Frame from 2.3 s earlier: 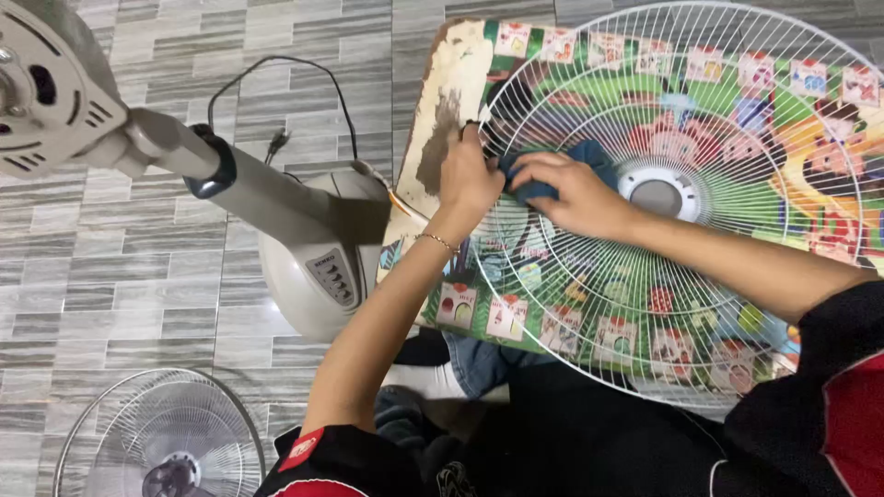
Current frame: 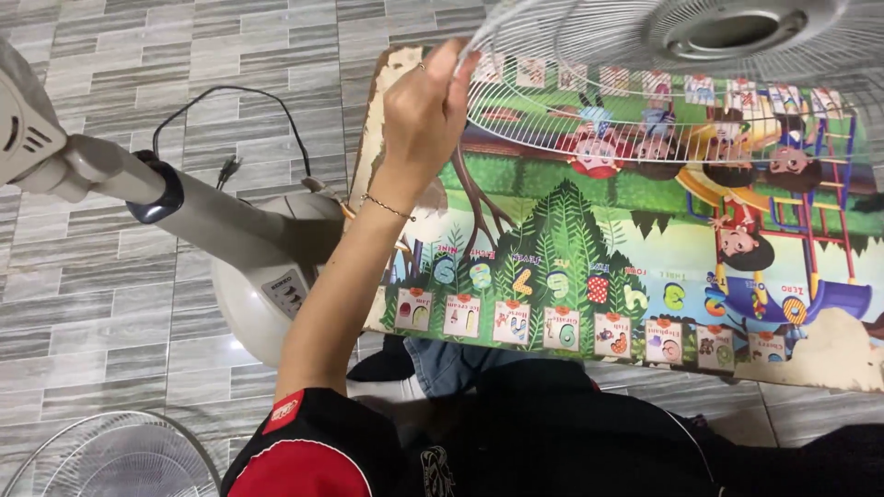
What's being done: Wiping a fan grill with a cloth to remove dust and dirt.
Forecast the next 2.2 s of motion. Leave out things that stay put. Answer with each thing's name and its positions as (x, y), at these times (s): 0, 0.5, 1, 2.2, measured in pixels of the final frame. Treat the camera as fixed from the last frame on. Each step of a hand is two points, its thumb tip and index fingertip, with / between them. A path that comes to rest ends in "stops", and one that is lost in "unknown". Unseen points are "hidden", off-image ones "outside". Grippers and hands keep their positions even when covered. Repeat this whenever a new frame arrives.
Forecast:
white wire fan grill with grey SENKO hub: (704, 41) (679, 206) (647, 208) (602, 175)
blue cloth: hidden hidden (823, 263) (684, 111)
left hand: (465, 62)/(465, 40) (519, 163)/(513, 115) (474, 164)/(535, 141) (560, 173)/(553, 128)

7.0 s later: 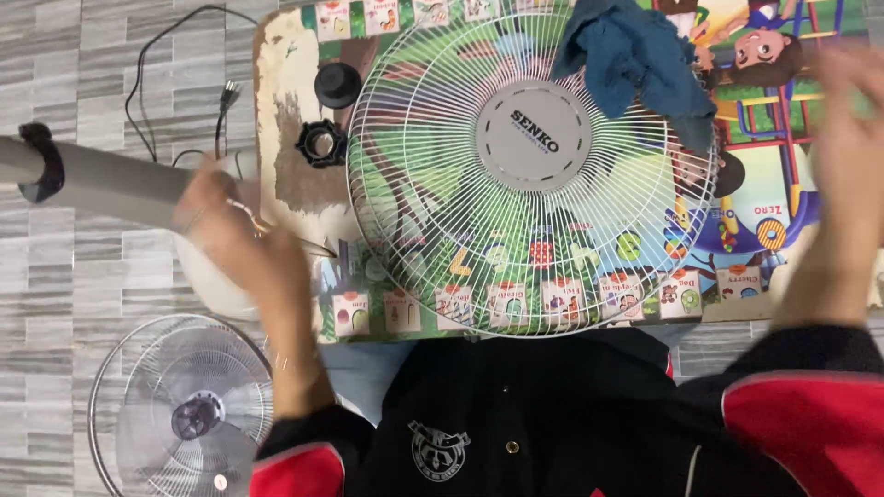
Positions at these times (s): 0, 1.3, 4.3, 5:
blue cloth: (633, 62) (539, 101) (530, 102) (555, 132)
left hand: (263, 189)/(231, 161) (473, 152)/(460, 133) (469, 182)/(434, 174) (499, 179)/(475, 167)
right hand: (770, 56)/(772, 33) (604, 172)/(623, 154) (592, 203)/(608, 167) (626, 217)/(646, 198)

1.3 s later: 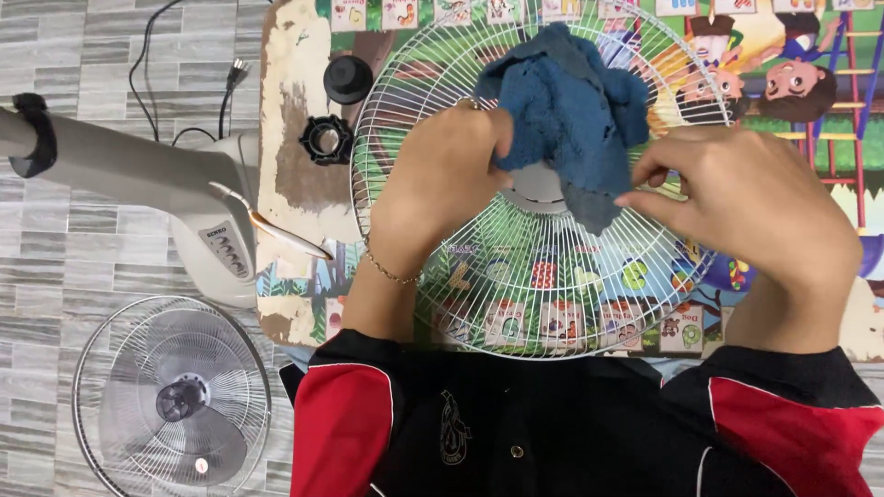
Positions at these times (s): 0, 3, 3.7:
blue cloth: (566, 117) (561, 122) (581, 151)
left hand: (499, 176)/(488, 157) (493, 207)/(457, 197) (524, 204)/(500, 191)
right hand: (638, 203)/(658, 185) (622, 235)/(642, 198) (657, 251)/(679, 233)

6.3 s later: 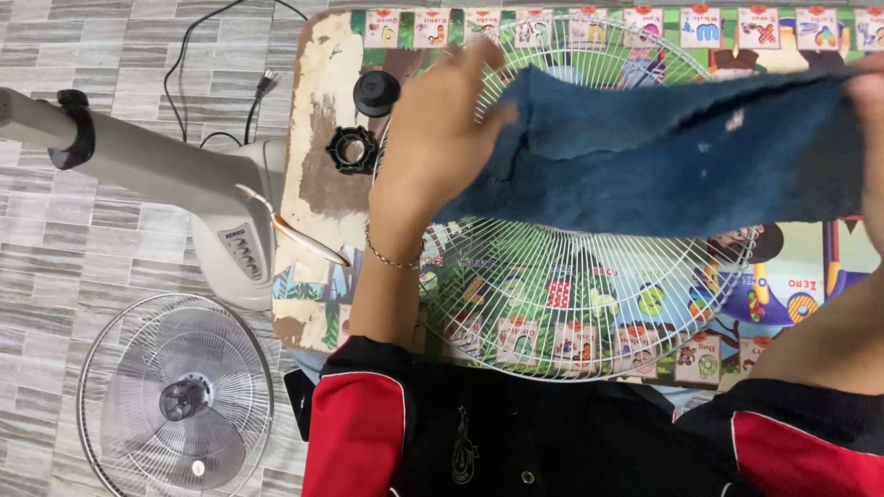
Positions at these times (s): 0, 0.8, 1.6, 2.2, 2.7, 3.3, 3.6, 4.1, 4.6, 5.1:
blue cloth: (656, 155) (602, 172) (581, 119) (636, 94) (657, 37) (589, 119) (578, 193) (567, 151) (566, 133) (568, 127)
left hand: (504, 111)/(494, 64) (528, 99)/(537, 75) outside outside (482, 35)/(484, 44) (415, 159)/(409, 151) (397, 257)/(402, 255) (399, 146)/(396, 148) (436, 109)/(434, 100) (453, 212)/(448, 183)
right hand: (872, 82)/(839, 71) (731, 206)/(762, 162) (793, 126)/(788, 109) outside (862, 71)/outside (821, 218)/(815, 206) (817, 295)/(808, 290) (816, 177)/(807, 153) (759, 105)/(747, 95) (697, 212)/(701, 194)

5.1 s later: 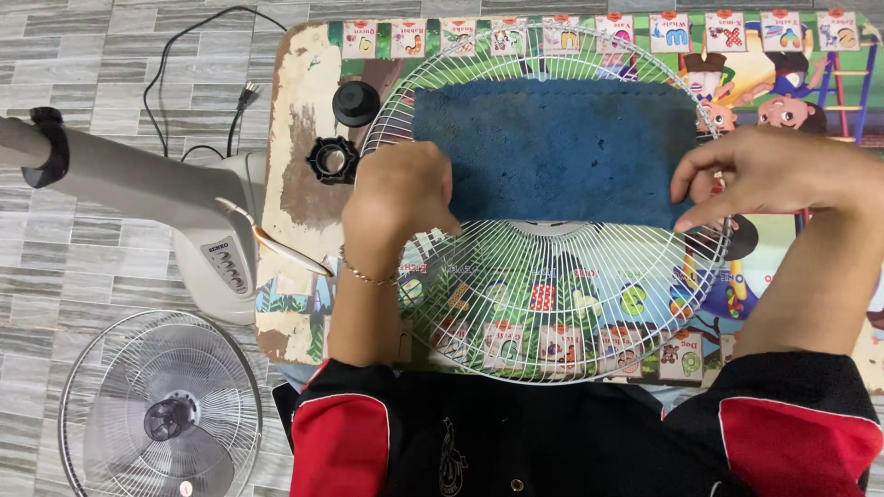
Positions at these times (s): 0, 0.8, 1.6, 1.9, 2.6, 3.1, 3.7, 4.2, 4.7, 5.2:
blue cloth: (555, 152) (550, 156) (553, 158) (555, 151) (561, 154) (556, 151) (553, 152) (548, 133) (554, 93) (555, 90)
left hand: (443, 237)/(437, 209) (448, 240)/(431, 203) (425, 143)/(424, 125) (423, 121)/(427, 107) (512, 210)/(502, 106) (504, 201)/(522, 152) (459, 168)/(467, 143) (472, 139)/(478, 118) (502, 113)/(510, 63) (434, 117)/(482, 60)
right hand: (684, 232)/(687, 213) (662, 254)/(689, 235) (701, 136)/(717, 117) (690, 121)/(705, 103) (553, 205)/(521, 160) (558, 205)/(527, 160) (623, 195)/(611, 146) (636, 153)/(621, 118) (589, 132)/(597, 77) (655, 129)/(632, 71)

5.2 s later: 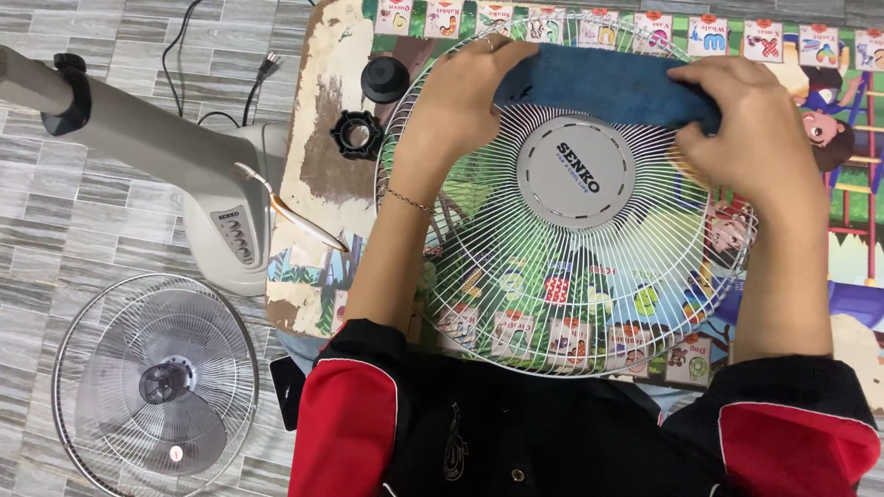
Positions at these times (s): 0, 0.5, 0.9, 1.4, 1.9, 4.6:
blue cloth: (601, 83) (592, 57) (593, 59) (612, 20) outside (620, 7)
left hand: (472, 99)/(530, 45) (452, 66)/(493, 66) (542, 76)/(553, 46) (551, 57)/(556, 22) (603, 50)/(606, 11) (592, 47)/(591, 1)
right hand: (694, 134)/(679, 73) (718, 87)/(685, 65) (625, 103)/(620, 70) (672, 70)/(725, 23) outside unknown

